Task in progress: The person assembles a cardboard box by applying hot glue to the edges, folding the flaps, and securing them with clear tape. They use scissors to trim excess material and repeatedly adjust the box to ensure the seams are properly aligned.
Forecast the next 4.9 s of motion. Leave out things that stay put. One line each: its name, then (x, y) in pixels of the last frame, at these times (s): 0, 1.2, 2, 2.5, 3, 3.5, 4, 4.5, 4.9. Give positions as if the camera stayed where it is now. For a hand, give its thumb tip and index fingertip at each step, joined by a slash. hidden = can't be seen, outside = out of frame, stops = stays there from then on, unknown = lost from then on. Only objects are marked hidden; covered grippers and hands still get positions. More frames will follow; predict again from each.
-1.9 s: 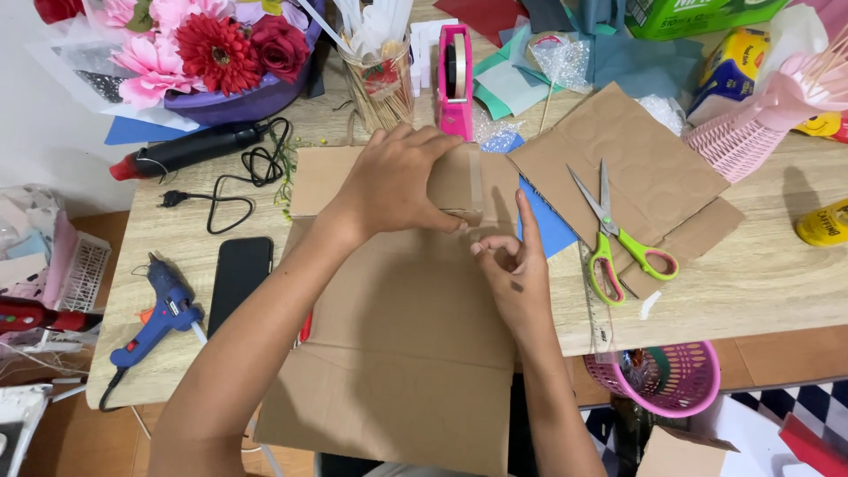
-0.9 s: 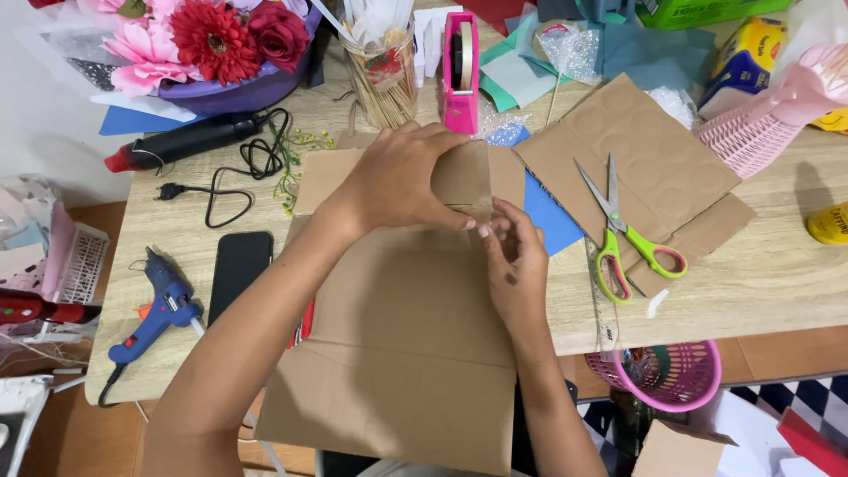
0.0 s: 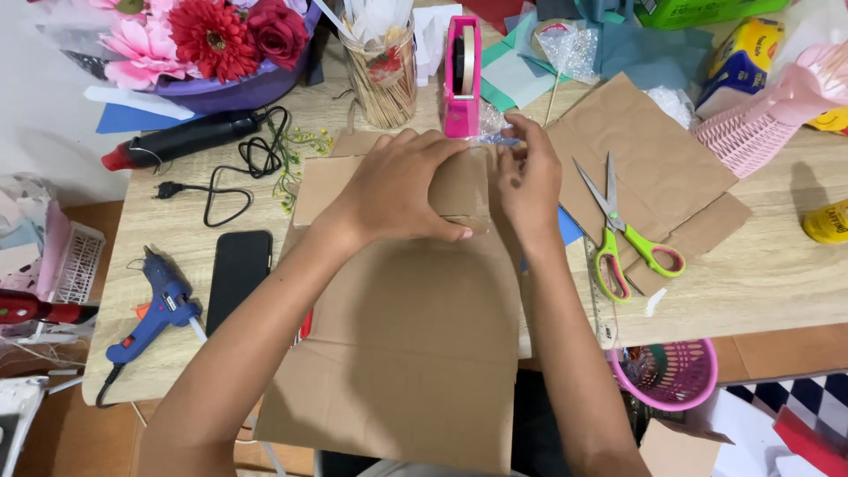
small folded cardboard box: (394, 188) (393, 204) (378, 239) (375, 251) (371, 216) (376, 217) stops
left hand: (467, 240)/(467, 148) (462, 256)/(464, 168) (447, 294)/(454, 205) (443, 305)/(450, 214) (431, 246)/(454, 210) (450, 273)/(454, 225) (443, 258)/(438, 193) stops
right hand: (507, 149)/(506, 116) (477, 113)/(470, 84) (476, 117)/(475, 92) (475, 118)/(468, 93) (475, 117)/(469, 97) (476, 203)/(463, 190) (469, 219)/(465, 203) (471, 183)/(465, 191) (468, 186)/(466, 195)

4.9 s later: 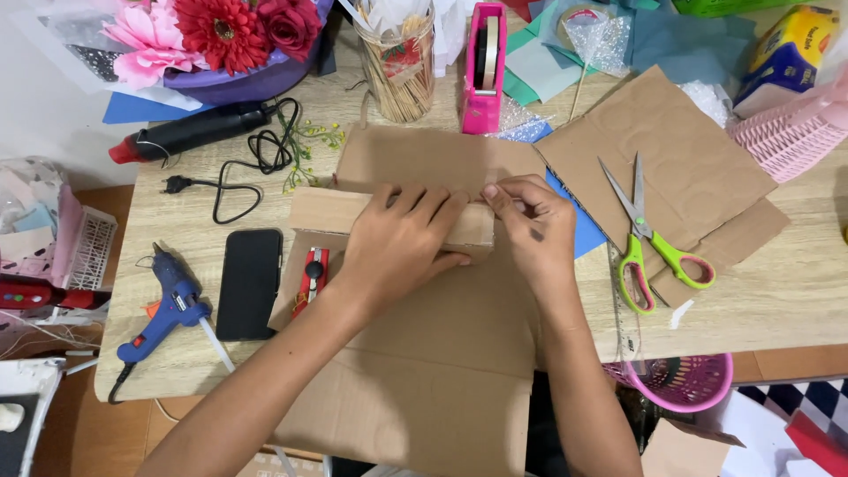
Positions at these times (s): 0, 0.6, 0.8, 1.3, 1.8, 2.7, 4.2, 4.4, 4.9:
small folded cardboard box: (392, 221) (391, 211) (398, 187) (409, 186) (412, 186) (413, 189) (408, 159) (408, 157) (402, 163)
left hand: (458, 261)/(460, 199) (454, 249)/(460, 199) (473, 208)/(471, 186) (494, 253)/(472, 201) (504, 238)/(473, 150) (489, 235)/(474, 153) (468, 208)/(472, 130) (469, 206)/(471, 129) (461, 217)/(462, 140)
right hand: (488, 187)/(485, 197) (495, 188)/(488, 206) (501, 184)/(499, 188) (526, 162)/(502, 175) (488, 130)/(476, 147) (490, 133)/(487, 140) (505, 112)/(492, 111) (507, 106)/(492, 110) (492, 86)/(477, 104)

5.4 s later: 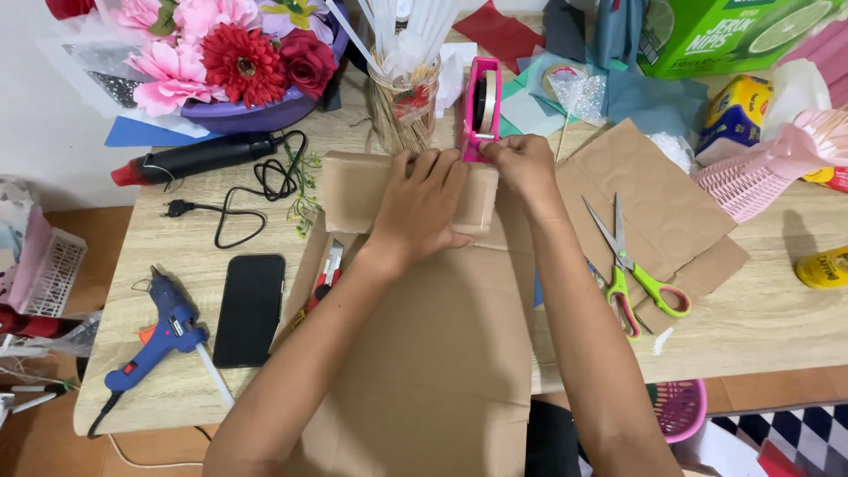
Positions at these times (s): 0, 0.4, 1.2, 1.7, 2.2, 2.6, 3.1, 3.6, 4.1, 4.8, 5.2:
small folded cardboard box: (409, 193) (411, 191) outside outside outside outside outside outside outside outside outside
left hand: (460, 245)/(462, 171) (460, 244)/(462, 173) outside outside outside outside outside outside outside outside outside
right hand: (487, 153)/(487, 155) (502, 150)/(499, 158) outside outside outside outside outside outside outside outside outside

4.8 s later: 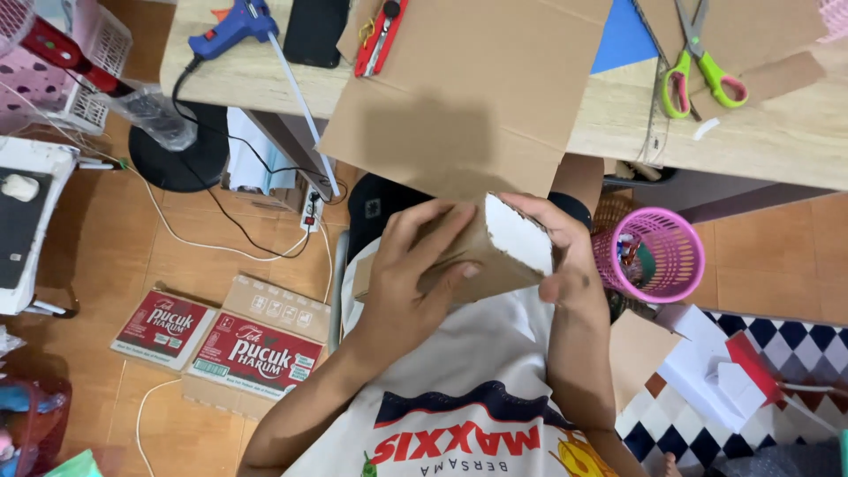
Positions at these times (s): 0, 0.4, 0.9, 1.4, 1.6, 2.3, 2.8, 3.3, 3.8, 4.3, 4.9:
small folded cardboard box: (457, 258) (494, 199) (518, 196) (490, 171) (457, 83) (460, 117) (477, 110) (508, 139) (444, 147) (432, 128) (569, 168)
left hand: (472, 262)/(467, 207) (470, 183)/(451, 119) (479, 185)/(455, 120) (459, 154)/(438, 104) (416, 73)/(371, 25) (467, 163)/(426, 95) (494, 184)/(434, 104) (521, 238)/(455, 116) (440, 163)/(397, 99) (448, 141)/(381, 56) (544, 134)/(551, 83)
right hand: (547, 305)/(509, 201) (513, 194)/(520, 155) (557, 184)/(569, 135) (574, 168)/(552, 113) (501, 205)/(521, 137) (502, 234)/(557, 154) (535, 207)/(543, 161) (511, 216)/(558, 168) (492, 260)/(477, 197) (577, 236)/(569, 231) (607, 227)/(566, 185)

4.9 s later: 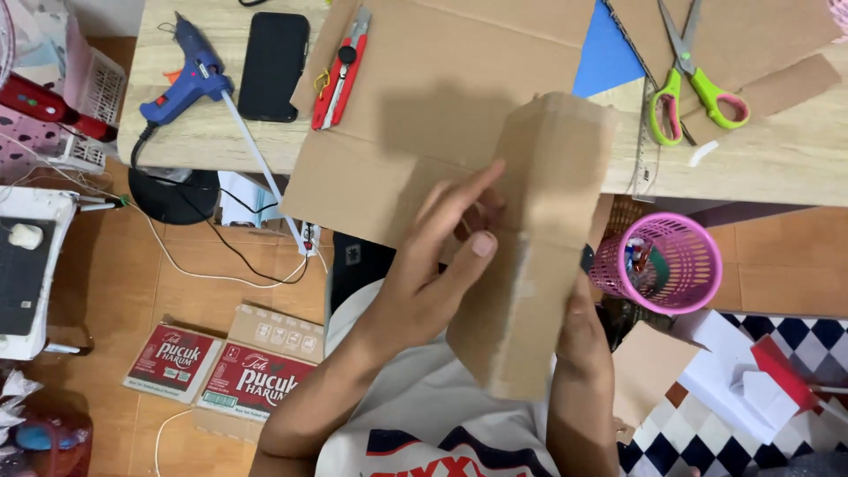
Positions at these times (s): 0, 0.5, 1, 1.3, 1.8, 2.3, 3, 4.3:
small folded cardboard box: (533, 245) (522, 223) (521, 239) (488, 208) (391, 183) (396, 191) (506, 120) (514, 80)
left hand: (486, 236)/(497, 166) (522, 279)/(478, 173) (505, 295)/(472, 190) (467, 250)/(430, 170) (393, 266)/(311, 198) (396, 275)/(311, 209) (492, 110)/(474, 52) outside
right hand: (582, 303)/(543, 241) (599, 265)/(548, 237) (570, 267)/(544, 239) (560, 271)/(561, 209) (484, 293)/(491, 286) (502, 292)/(491, 293) (745, 29)/(740, 22) outside

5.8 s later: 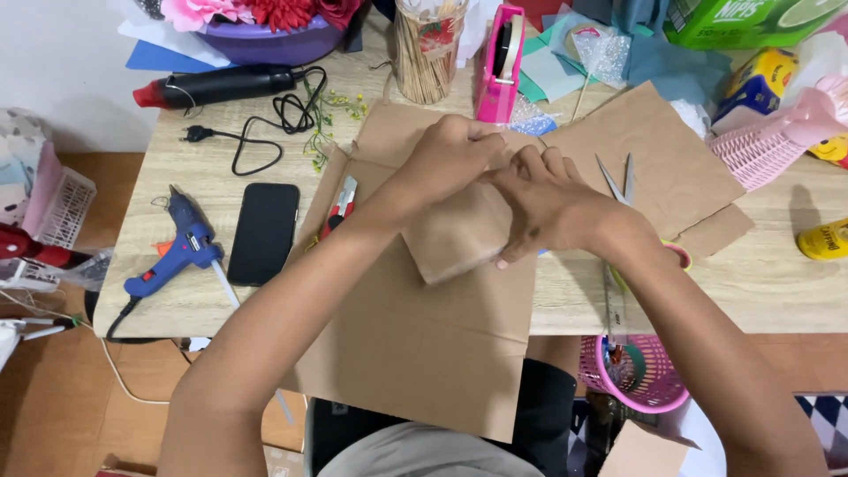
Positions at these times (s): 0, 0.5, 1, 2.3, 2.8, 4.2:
small folded cardboard box: (460, 228) (474, 201) (482, 173) (503, 183) (503, 183) (486, 183)
left hand: (500, 146)/(499, 146) (489, 141)/(491, 158) (448, 164)/(454, 181) (481, 184)/(486, 195) (469, 213)/(478, 218) (447, 222)/(457, 236)
right hand: (494, 276)/(485, 186) (453, 238)/(483, 156) (458, 206)/(489, 138) (512, 96)/(515, 99) (514, 97)/(519, 112) (464, 219)/(491, 148)

